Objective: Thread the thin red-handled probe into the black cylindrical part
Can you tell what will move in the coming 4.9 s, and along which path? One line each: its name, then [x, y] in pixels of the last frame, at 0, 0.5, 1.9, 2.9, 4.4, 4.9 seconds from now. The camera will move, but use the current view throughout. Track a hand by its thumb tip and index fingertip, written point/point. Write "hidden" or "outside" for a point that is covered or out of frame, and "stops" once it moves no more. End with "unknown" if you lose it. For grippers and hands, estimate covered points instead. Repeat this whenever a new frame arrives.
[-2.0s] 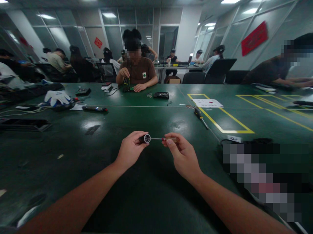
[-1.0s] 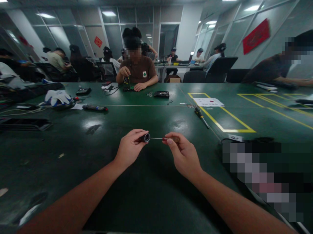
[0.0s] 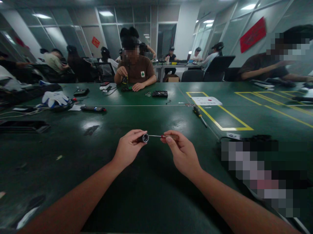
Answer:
thin red-handled probe: [163, 136] [163, 139] [170, 135] [163, 140] [165, 136] [163, 140]
right hand: [166, 137]/[163, 134] [166, 139]/[163, 137] [175, 126]/[172, 133] [168, 134]/[165, 133] [168, 134]/[166, 133] [168, 135]/[164, 134]

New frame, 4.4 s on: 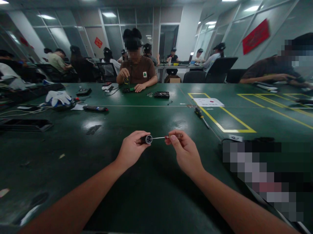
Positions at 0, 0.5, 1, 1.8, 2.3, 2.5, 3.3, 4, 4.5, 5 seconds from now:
thin red-handled probe: [167, 137] [165, 140] [171, 139] [168, 136] [165, 141] [166, 138] [168, 136] [166, 137] [167, 139] [173, 137]
right hand: [170, 135]/[168, 134] [170, 136]/[166, 135] [176, 127]/[173, 136] [173, 132]/[169, 133] [170, 137]/[163, 138] [170, 134]/[169, 134] [174, 132]/[170, 133] [170, 136]/[167, 134] [173, 132]/[167, 134] [178, 126]/[176, 134]

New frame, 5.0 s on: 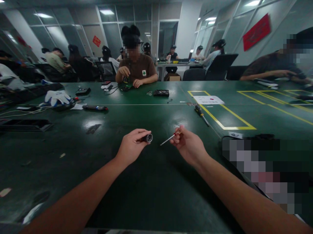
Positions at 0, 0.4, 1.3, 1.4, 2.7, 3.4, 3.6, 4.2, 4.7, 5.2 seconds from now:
thin red-handled probe: [174, 136] [169, 134] [165, 139] [166, 136] [163, 136] [160, 139] [170, 136] [167, 135] [162, 137] [166, 136]
right hand: [179, 124]/[177, 133] [178, 127]/[173, 130] [169, 134]/[166, 135] [168, 133]/[168, 133] [167, 134]/[163, 134] [162, 137]/[160, 136] [174, 126]/[172, 134] [171, 130]/[169, 132] [166, 135]/[162, 135] [172, 128]/[168, 134]

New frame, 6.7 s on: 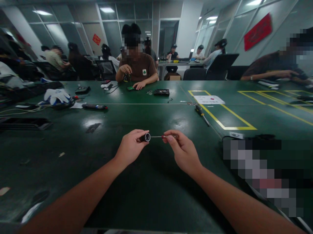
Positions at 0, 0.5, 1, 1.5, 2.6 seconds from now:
black cylindrical part with silver rim: [145, 137] [145, 138] [145, 140] [144, 137] [159, 158]
thin red-handled probe: [164, 136] [163, 136] [164, 136] [170, 132] [172, 135]
small round silver insert: [148, 137] [148, 138] [148, 140] [160, 157] hidden
left hand: [147, 142]/[150, 132] [147, 143]/[151, 133] [147, 145]/[151, 135] [146, 141]/[149, 131] [162, 163]/[164, 157]
right hand: [167, 136]/[163, 135] [166, 135]/[163, 134] [168, 131]/[165, 132] [177, 126]/[173, 129] [170, 131]/[170, 127]

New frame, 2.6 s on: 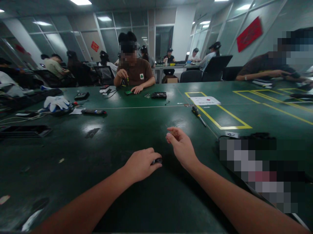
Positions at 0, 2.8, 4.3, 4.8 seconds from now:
black cylindrical part with silver rim: [157, 161] hidden hidden [132, 126]
thin red-handled probe: [169, 137] [165, 137] [169, 134] [170, 146]
right hand: [167, 133]/[167, 130] [164, 136]/[162, 134] [167, 134]/[165, 129] [163, 136]/[169, 145]

